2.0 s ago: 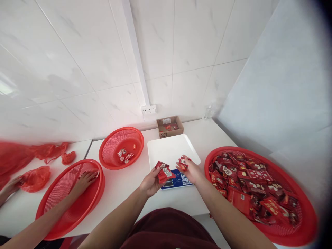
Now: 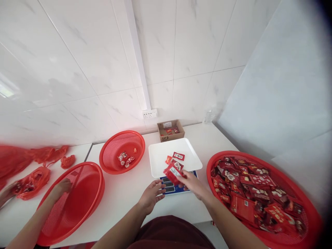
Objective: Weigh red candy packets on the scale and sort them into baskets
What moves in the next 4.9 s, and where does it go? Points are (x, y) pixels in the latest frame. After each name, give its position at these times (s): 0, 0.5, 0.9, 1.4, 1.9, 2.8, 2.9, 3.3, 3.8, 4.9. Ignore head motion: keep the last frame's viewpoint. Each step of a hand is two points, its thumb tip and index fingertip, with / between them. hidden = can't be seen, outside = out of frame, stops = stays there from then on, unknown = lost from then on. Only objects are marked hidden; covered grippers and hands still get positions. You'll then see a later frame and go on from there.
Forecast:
red plastic mesh basket: (69, 203) (69, 203) (69, 203) (69, 203) (69, 203) (69, 203) (69, 203) (69, 203) (69, 203) (107, 213)
red plastic mesh basket: (122, 152) (122, 152) (122, 152) (122, 152) (122, 152) (122, 152) (122, 152) (122, 152) (122, 152) (110, 151)
large red packet with gold emblem: (174, 173) (168, 152) stops
small dark red candy: hidden hidden hidden hidden hidden (157, 162) (157, 162) (155, 162) (165, 163) (165, 163)
left hand: (162, 182)/(162, 182) (156, 186)/(156, 187) (158, 193)/(157, 193) (165, 204)/(164, 203) (166, 204)/(165, 204) (158, 200)/(157, 198) (157, 199)/(156, 197) (154, 195)/(154, 194) (140, 191)/(140, 184) (109, 177)/(108, 170)
right hand: (175, 175)/(175, 174) (176, 160)/(173, 156) (220, 185)/(219, 180) (216, 189)/(217, 179) (223, 187)/(218, 184) (171, 167)/(167, 160) (169, 168)/(165, 162) (160, 169)/(158, 160) (174, 166)/(173, 159) (216, 189)/(213, 186)

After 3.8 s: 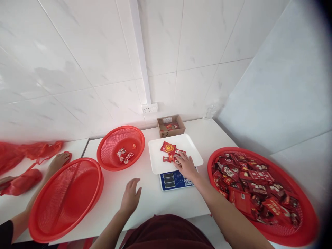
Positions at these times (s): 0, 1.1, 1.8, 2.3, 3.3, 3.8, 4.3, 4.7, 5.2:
red plastic mesh basket: (66, 200) (106, 210) (117, 184) (116, 182) (119, 183) (122, 181) stops
red plastic mesh basket: (121, 148) (107, 147) (75, 164) stops
red candy packet with white label: (181, 152) (181, 152) (181, 152) (181, 152) (181, 152) (181, 152) (180, 153) (174, 156) (118, 188)
small orange-red candy: (171, 156) (171, 156) (171, 156) (171, 156) (171, 158) (172, 158) (113, 183) stops
dark red candy packet with white picture: (177, 162) (178, 162) (178, 162) (178, 162) (167, 154) (111, 169) stops
small dark red candy: (166, 159) (166, 159) (166, 159) (163, 158) (119, 168) stops
left hand: (140, 187)/(140, 180) (107, 174)/(106, 167) (131, 160)/(132, 153) (160, 163)/(164, 160) (146, 192)/(144, 179) stops
right hand: (175, 162)/(174, 155) (216, 185)/(213, 181) (216, 185)/(213, 181) (217, 185)/(214, 182) (169, 157)/(169, 150) (170, 161)/(166, 160) (181, 155)/(178, 150) (173, 159)/(171, 154) (168, 154)/(166, 146)

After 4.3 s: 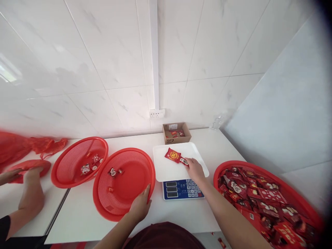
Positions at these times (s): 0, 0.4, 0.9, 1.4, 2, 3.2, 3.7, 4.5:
large red packet with gold emblem: (173, 155) (173, 155) (171, 155) (127, 186) stops
red candy packet with white label: (185, 161) (178, 164) (120, 192) stops
left hand: (149, 200)/(148, 185) (149, 201)/(148, 186) (148, 202)/(148, 186) (148, 198)/(147, 183) (165, 192)/(163, 177) (166, 198)/(167, 185) (168, 202)/(170, 191) (182, 169)/(180, 170)
right hand: (187, 164)/(184, 158) (178, 168)/(177, 162) (173, 161)/(171, 153) (160, 173)/(159, 158) (223, 194)/(224, 185) (218, 173)/(218, 170) (219, 175)/(218, 174) (189, 180)/(186, 173)

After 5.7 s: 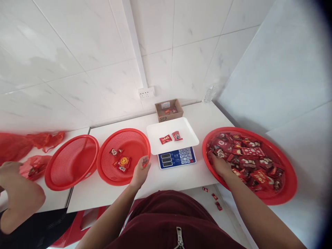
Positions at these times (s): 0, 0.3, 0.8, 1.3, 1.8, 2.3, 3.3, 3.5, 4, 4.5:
red candy packet with gold pattern: hidden hidden (233, 151) (180, 165) (173, 143) stops
small bright red candy: hidden hidden hidden hidden (194, 158) (182, 175) (170, 171) stops
red candy packet with white emblem: hidden hidden hidden hidden hidden hidden hidden (226, 149) (228, 144) (181, 134)
left hand: (151, 163)/(148, 157) (152, 164)/(150, 158) (157, 164)/(155, 160) (184, 164)/(182, 159) (173, 151)/(169, 149) (185, 175)/(184, 179) (174, 168)/(173, 172) (172, 168)/(171, 172) stops
right hand: (211, 160)/(208, 152) (212, 162)/(212, 157) (225, 149)/(225, 150) (184, 155)/(184, 156) (191, 158)/(191, 155) (179, 177)/(178, 176) (217, 159)/(217, 157) (225, 149)/(225, 149) (228, 145)/(228, 145) (181, 135)/(179, 136)

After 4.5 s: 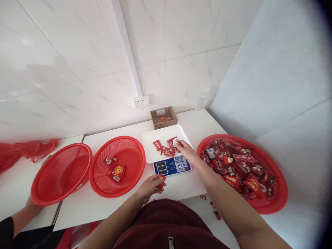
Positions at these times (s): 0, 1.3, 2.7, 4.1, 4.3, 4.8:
red plastic mesh basket: (61, 174) (61, 174) (62, 178) (116, 151) stops
small bright red candy: (162, 180) (155, 149) hidden hidden hidden hidden
red candy packet with white emblem: (175, 142) (167, 145) stops
left hand: (165, 177)/(165, 180) (162, 147)/(155, 142) (99, 171)/(93, 171) (162, 150)/(165, 141) (161, 147)/(162, 144) (138, 146)/(135, 140)
right hand: (175, 143)/(174, 144) (198, 170)/(197, 163) (198, 171)/(197, 162) (198, 171)/(198, 163) (199, 171)/(198, 163) (173, 153)/(173, 146)

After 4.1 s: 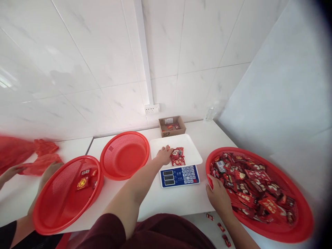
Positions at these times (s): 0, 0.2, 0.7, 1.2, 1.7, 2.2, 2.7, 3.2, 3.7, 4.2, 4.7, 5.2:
red candy packet with pale picture: (180, 151) (180, 151) (180, 151) (180, 151) (170, 152) (160, 140) (120, 158) stops
left hand: (170, 158)/(173, 149) (169, 155)/(170, 152) (146, 152)/(144, 146) (142, 171)/(143, 163) stops
right hand: (208, 183)/(207, 175) (209, 184)/(208, 175) (182, 162)/(181, 155) (175, 152)/(173, 151) (168, 153)/(168, 146) (168, 142)/(167, 135) (163, 150)/(161, 145) (179, 162)/(178, 159) (176, 159)/(174, 148) (213, 178)/(218, 171) (216, 178)/(213, 171) (210, 165)/(209, 164)

